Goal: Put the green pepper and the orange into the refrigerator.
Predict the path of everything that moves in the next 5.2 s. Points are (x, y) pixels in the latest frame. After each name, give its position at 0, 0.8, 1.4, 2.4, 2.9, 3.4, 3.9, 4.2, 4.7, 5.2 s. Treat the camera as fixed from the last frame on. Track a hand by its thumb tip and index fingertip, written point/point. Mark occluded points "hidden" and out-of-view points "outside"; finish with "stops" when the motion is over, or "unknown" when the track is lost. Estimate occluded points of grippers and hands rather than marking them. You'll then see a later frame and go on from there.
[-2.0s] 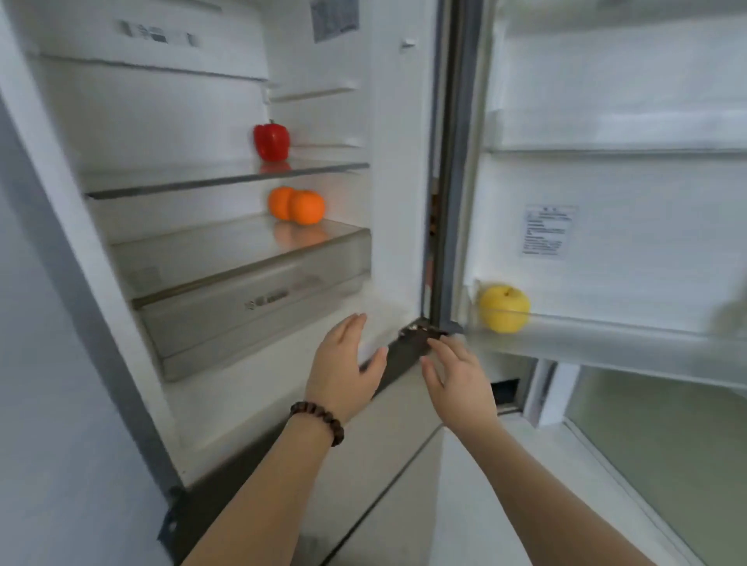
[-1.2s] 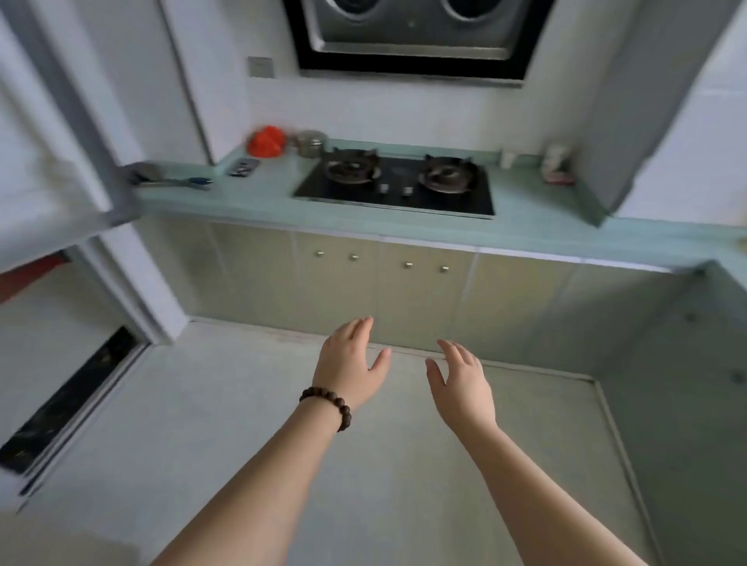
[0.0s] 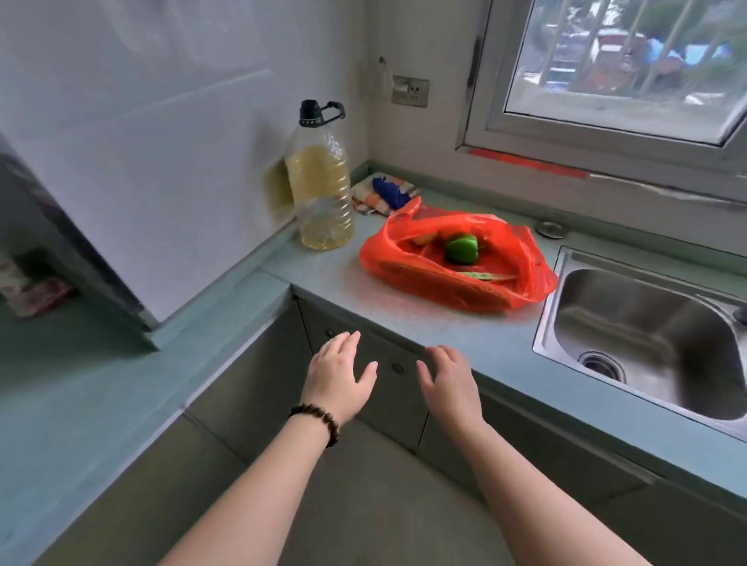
green bell pepper: (462, 249) (462, 249) (467, 231) (429, 218) (421, 213) (470, 212) (564, 333) outside hidden hidden
orange: hidden hidden hidden (455, 231) (449, 233) (498, 228) (584, 385) outside hidden hidden
red plastic bag: (458, 263) (458, 263) (458, 263) (459, 244) (451, 239) (451, 239) (451, 239) (451, 239) hidden hidden
left hand: (372, 358)/(356, 327) (470, 245)/(468, 227) (469, 241)/(462, 215) (435, 223)/(424, 203) (429, 218)/(415, 196) (477, 219)/(468, 196) (557, 350)/(579, 318) outside/(714, 565) unknown
right hand: (421, 359)/(427, 346) (496, 246)/(501, 241) (490, 237)/(496, 225) (484, 212)/(496, 220) (445, 247)/(449, 219) (480, 233)/(511, 212) (561, 369)/(627, 383) outside unknown

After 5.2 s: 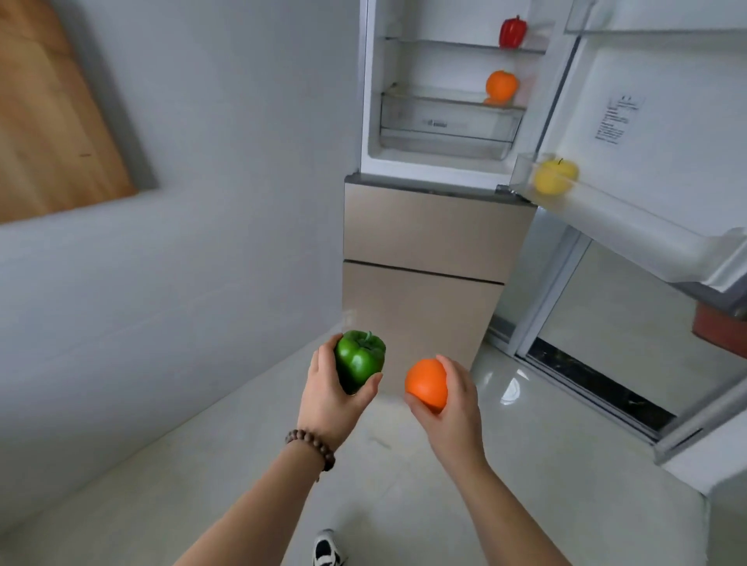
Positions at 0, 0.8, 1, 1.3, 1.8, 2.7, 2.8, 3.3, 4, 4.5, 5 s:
green bell pepper: (360, 358) (389, 156) (396, 139) (415, 103) (432, 73) (432, 76) (432, 73) outside (484, 30) stops
orange: (427, 383) (439, 192) (448, 165) (464, 133) (477, 86) stops
left hand: (380, 374)/(346, 334) (399, 162)/(380, 139) (407, 145)/(389, 123) (424, 110)/(407, 86) (440, 81)/(423, 59) (441, 82)/(427, 61) (442, 80)/(429, 58) outside (494, 23)/(478, 29) (494, 20)/(473, 24) (471, 3)/outside
right hand: (406, 394)/(438, 354) (418, 191)/(442, 164) (428, 163)/(450, 139) (446, 129)/(469, 107) (460, 84)/(481, 62) (465, 79)/(477, 70) (469, 79)/(482, 67) (487, 97)/(487, 110) (487, 100)/(487, 106) (488, 100)/(486, 108) (486, 102)/(484, 112)

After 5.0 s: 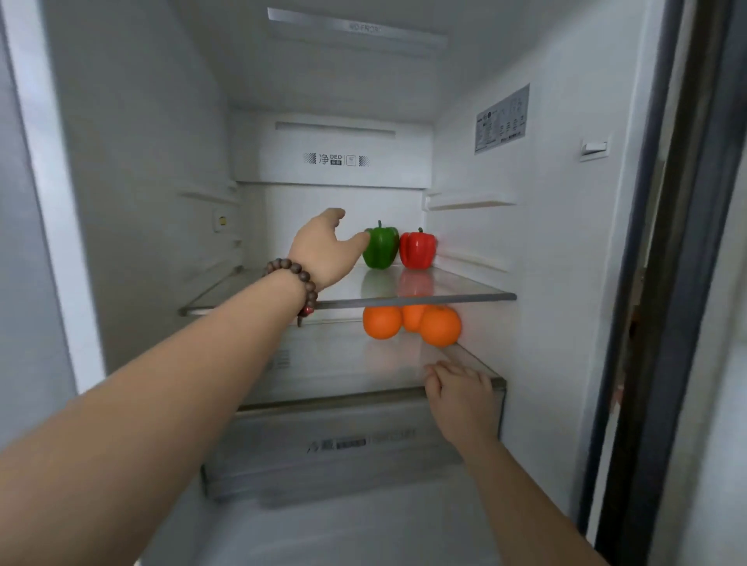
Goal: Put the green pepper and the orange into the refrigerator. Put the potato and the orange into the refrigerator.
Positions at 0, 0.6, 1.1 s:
left hand: (366, 231)/(341, 210) (364, 563)/(352, 478) unknown
right hand: (433, 380)/(429, 391) outside/(472, 551) unknown

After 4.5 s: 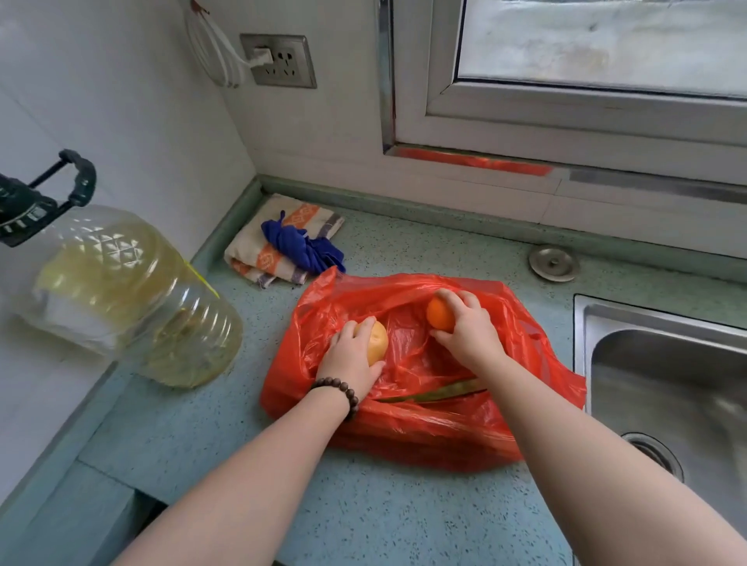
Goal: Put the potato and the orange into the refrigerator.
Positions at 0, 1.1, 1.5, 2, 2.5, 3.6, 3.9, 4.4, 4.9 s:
orange: (441, 313) outside hidden hidden hidden hidden hidden hidden hidden
potato: (375, 342) outside hidden hidden hidden hidden hidden hidden hidden
left hand: (385, 357)/(372, 312) outside unknown
right hand: (434, 331)/(438, 289) outside unknown

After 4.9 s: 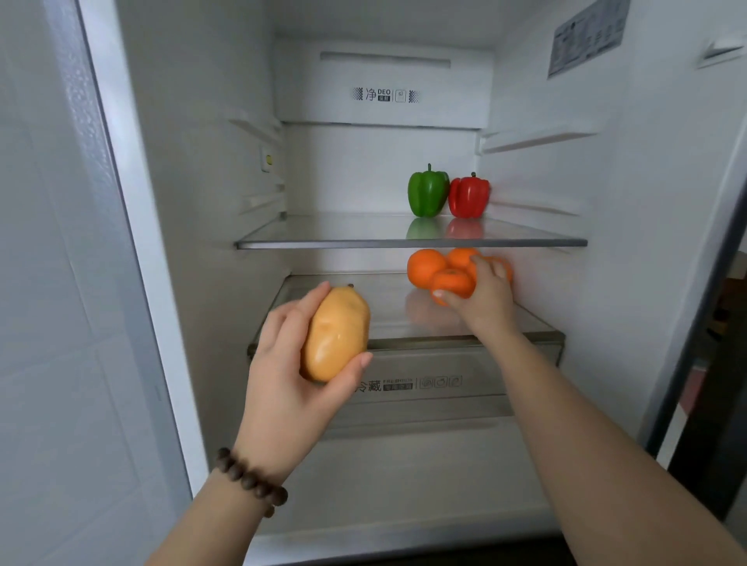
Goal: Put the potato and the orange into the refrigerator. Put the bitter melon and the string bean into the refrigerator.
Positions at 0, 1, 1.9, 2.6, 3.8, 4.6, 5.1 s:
potato: (336, 333) (327, 190) (318, 201) (318, 201) hidden hidden hidden
left hand: (369, 357)/(332, 283) (335, 209)/(316, 176) (351, 186)/(318, 141) (324, 479)/(287, 392) unknown
right hand: (434, 295)/(468, 258) (444, 325)/(446, 323) (445, 325)/(447, 327) (411, 469)/(416, 426) unknown

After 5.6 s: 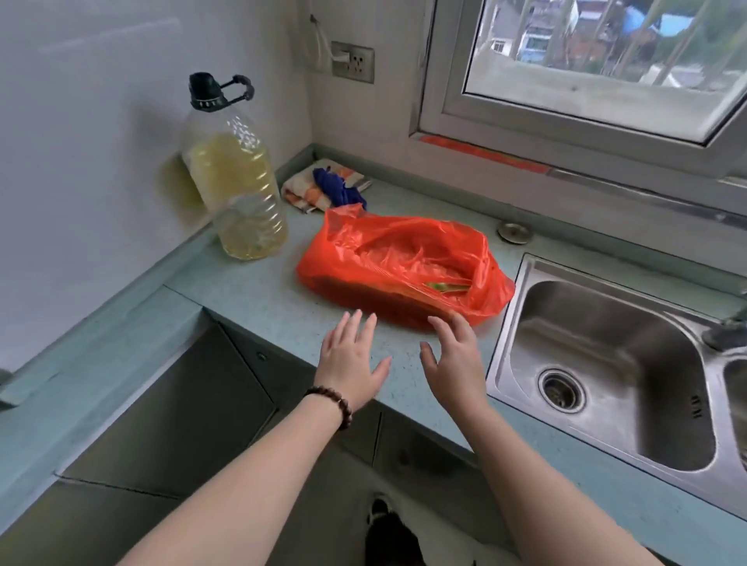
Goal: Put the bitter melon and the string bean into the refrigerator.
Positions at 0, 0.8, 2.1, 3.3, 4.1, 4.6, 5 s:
bitter melon: hidden (396, 288) (399, 309) (470, 201) hidden hidden hidden
string bean: (447, 287) (447, 287) (414, 298) (591, 210) hidden hidden hidden
red plastic bag: (403, 268) (405, 256) (383, 259) (383, 259) hidden hidden hidden
left hand: (390, 350)/(371, 307) (378, 296)/(379, 292) (399, 320)/(401, 290) (463, 218)/(452, 191) unknown
right hand: (423, 342)/(432, 316) (414, 295)/(414, 298) (424, 291)/(418, 286) (556, 239)/(569, 230) unknown

